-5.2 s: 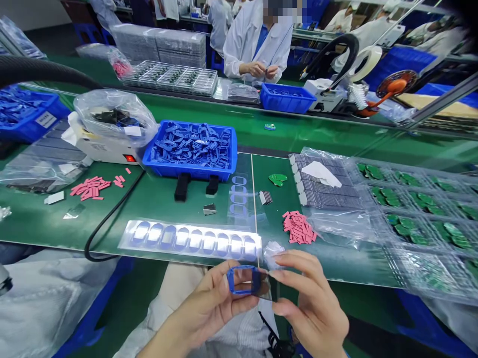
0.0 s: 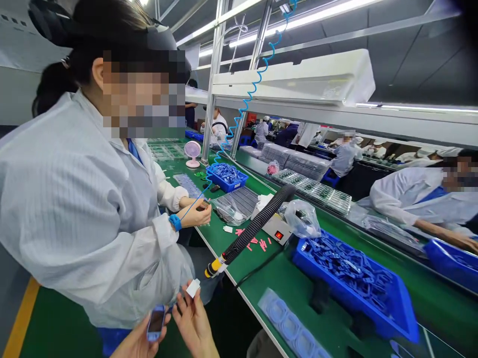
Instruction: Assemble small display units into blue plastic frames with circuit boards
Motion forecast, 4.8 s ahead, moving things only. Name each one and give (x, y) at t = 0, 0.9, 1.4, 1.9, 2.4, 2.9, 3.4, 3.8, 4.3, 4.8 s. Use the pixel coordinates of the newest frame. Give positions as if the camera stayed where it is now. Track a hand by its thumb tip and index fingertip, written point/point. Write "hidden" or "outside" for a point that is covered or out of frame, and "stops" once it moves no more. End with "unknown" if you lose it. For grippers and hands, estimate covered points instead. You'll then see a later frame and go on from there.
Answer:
blue plastic frame: hidden (182, 297) outside hidden hidden outside outside outside outside outside
dark LCD glass panel: hidden (182, 295) outside hidden hidden hidden hidden hidden hidden hidden
white backlight panel: (193, 288) (209, 313) outside hidden hidden outside outside outside outside outside
right hand: (199, 292)/(191, 285) (213, 317)/(204, 309) outside unknown

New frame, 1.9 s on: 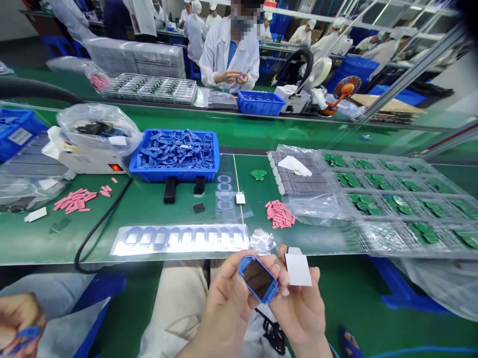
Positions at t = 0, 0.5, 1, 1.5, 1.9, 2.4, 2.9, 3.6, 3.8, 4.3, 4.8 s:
blue plastic frame: (258, 279) (268, 283) (244, 273) (227, 272) (225, 272) (226, 278) (227, 277) (222, 271) (219, 266) (216, 267) (225, 261)
dark LCD glass panel: (258, 278) (267, 282) hidden hidden hidden hidden hidden hidden hidden hidden hidden
white backlight panel: (298, 268) (313, 281) (245, 272) (226, 270) (224, 270) (225, 275) (226, 274) (222, 270) (219, 265) (216, 267) hidden
pink connector strip: hidden hidden hidden hidden hidden (243, 279) (238, 284) (235, 274) (231, 266) (228, 267) hidden
left hand: (239, 280)/(252, 257) (255, 290)/(258, 261) (239, 279)/(242, 258) (221, 266)/(223, 255) (219, 263)/(223, 255) (215, 271)/(228, 258) (217, 270)/(227, 257) (212, 276)/(215, 257) (210, 274)/(211, 256) (208, 273)/(208, 255) (218, 283)/(226, 265)
right hand: (312, 268)/(279, 255) (326, 294)/(301, 271) (255, 305)/(245, 280) (266, 202)/(275, 205) (271, 198)/(270, 206) (255, 265)/(243, 273) (256, 270)/(242, 277) (233, 286)/(231, 259) (229, 278)/(227, 251) (225, 279)/(223, 253) (234, 266)/(230, 252)

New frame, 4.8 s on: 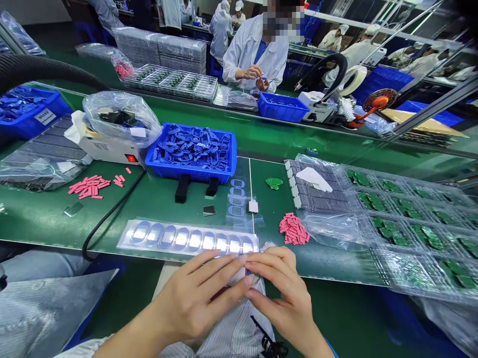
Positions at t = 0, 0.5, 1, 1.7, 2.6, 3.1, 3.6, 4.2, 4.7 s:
blue plastic frame: (239, 276) (236, 278) (229, 276) (216, 261) (184, 220) (183, 222) (185, 222) (183, 223) (227, 210)
dark LCD glass panel: hidden hidden (229, 275) (216, 261) (184, 220) (183, 222) (185, 221) (183, 223) (227, 210)
left hand: (229, 299)/(242, 284) (234, 275)/(243, 264) (224, 267)/(235, 264) (212, 254)/(224, 251) (178, 216)/(185, 211) (178, 220)/(183, 214) (178, 220)/(183, 215) (176, 217)/(185, 213) (224, 207)/(228, 203)
right hand: (248, 283)/(246, 267) (234, 314)/(249, 250) (224, 292)/(225, 254) (209, 279)/(212, 240) (227, 252)/(224, 240) (272, 190)/(268, 188) (234, 169)/(230, 169) (229, 268)/(227, 235) (232, 265)/(230, 245)

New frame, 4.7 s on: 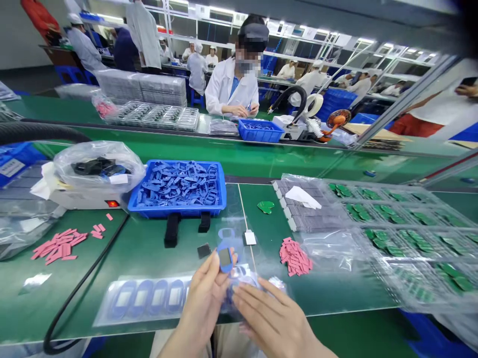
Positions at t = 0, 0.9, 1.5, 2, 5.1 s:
blue plastic frame: (225, 258) (233, 249) (230, 238) outside hidden
dark LCD glass panel: (225, 258) (233, 249) outside outside hidden
blue oval faceplate sticker: hidden hidden hidden outside (288, 339)
short clear sheet of blue stickers: (228, 242) (229, 234) stops
left hand: (220, 255)/(224, 248) (230, 244)/(232, 236) (236, 233)/(235, 228) outside unknown
right hand: (239, 335)/(234, 304) (239, 260)/(239, 255) (252, 294)/(245, 270) outside outside/(264, 337)

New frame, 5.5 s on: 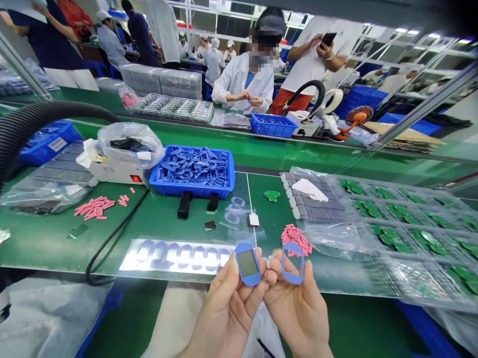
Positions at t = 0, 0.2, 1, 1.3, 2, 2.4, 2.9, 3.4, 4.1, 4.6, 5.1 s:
blue plastic frame: (247, 264) (250, 261) (253, 267) (258, 266) (268, 276) (268, 281) (263, 276) (265, 279) (260, 284) (265, 267) (272, 291)
blue oval faceplate sticker: (293, 264) (293, 259) (250, 263) (255, 262) (267, 273) (268, 277) (263, 274) (264, 275) (260, 280) hidden hidden
left hand: (238, 259)/(253, 253) (241, 254)/(257, 250) (247, 270)/(251, 258) (251, 274)/(258, 257) (255, 283)/(270, 272) (279, 293)/(271, 271) (256, 280)/(265, 273) (256, 281)/(262, 278) (264, 288)/(258, 287) (260, 270)/(266, 265) (268, 293)/(270, 283)
right hand: (305, 263)/(278, 257) (305, 257)/(278, 250) (258, 282)/(255, 250) (258, 279)/(261, 247) (271, 281)/(266, 263) (274, 283)/(269, 280) (265, 282)/(263, 268) (273, 276)/(271, 270) (271, 292)/(268, 286) (263, 272)/(270, 259) (284, 290)/(274, 282)

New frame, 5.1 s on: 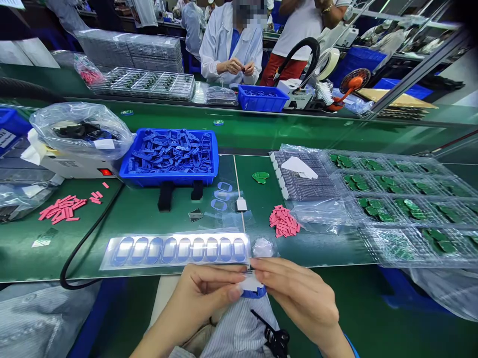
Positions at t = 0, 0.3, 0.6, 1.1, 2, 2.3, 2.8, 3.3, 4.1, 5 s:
blue plastic frame: (252, 286) (247, 274) (249, 265) (228, 255) (228, 258) (232, 267) (235, 271) (230, 262) (238, 267) (247, 268)
white backlight panel: (251, 282) (248, 273) (249, 264) (228, 254) (229, 256) (232, 265) (235, 269) (229, 262) hidden hidden
pink connector strip: hidden (235, 279) (243, 274) (227, 267) (232, 270) (235, 280) (239, 285) (240, 269) hidden hidden
green circuit board: (261, 177) (261, 177) (261, 177) (261, 177) (243, 217) (232, 243) (238, 244) (255, 257) (243, 268) (251, 269)
left hand: (246, 290)/(250, 278) (245, 288)/(238, 251) (246, 290)/(228, 232) (219, 241)/(235, 227) (220, 247)/(236, 241) (222, 256)/(239, 250) (224, 261)/(241, 254) (221, 262)/(230, 243) (243, 278)/(240, 250) (252, 281)/(247, 253)
right hand: (265, 281)/(253, 278) (254, 275)/(251, 257) (250, 255)/(245, 250) (255, 187)/(249, 186) (243, 233)/(236, 233) (248, 246)/(229, 236) (258, 254)/(239, 239) (262, 266)/(253, 242) (255, 277)/(238, 255) (265, 280)/(249, 257)

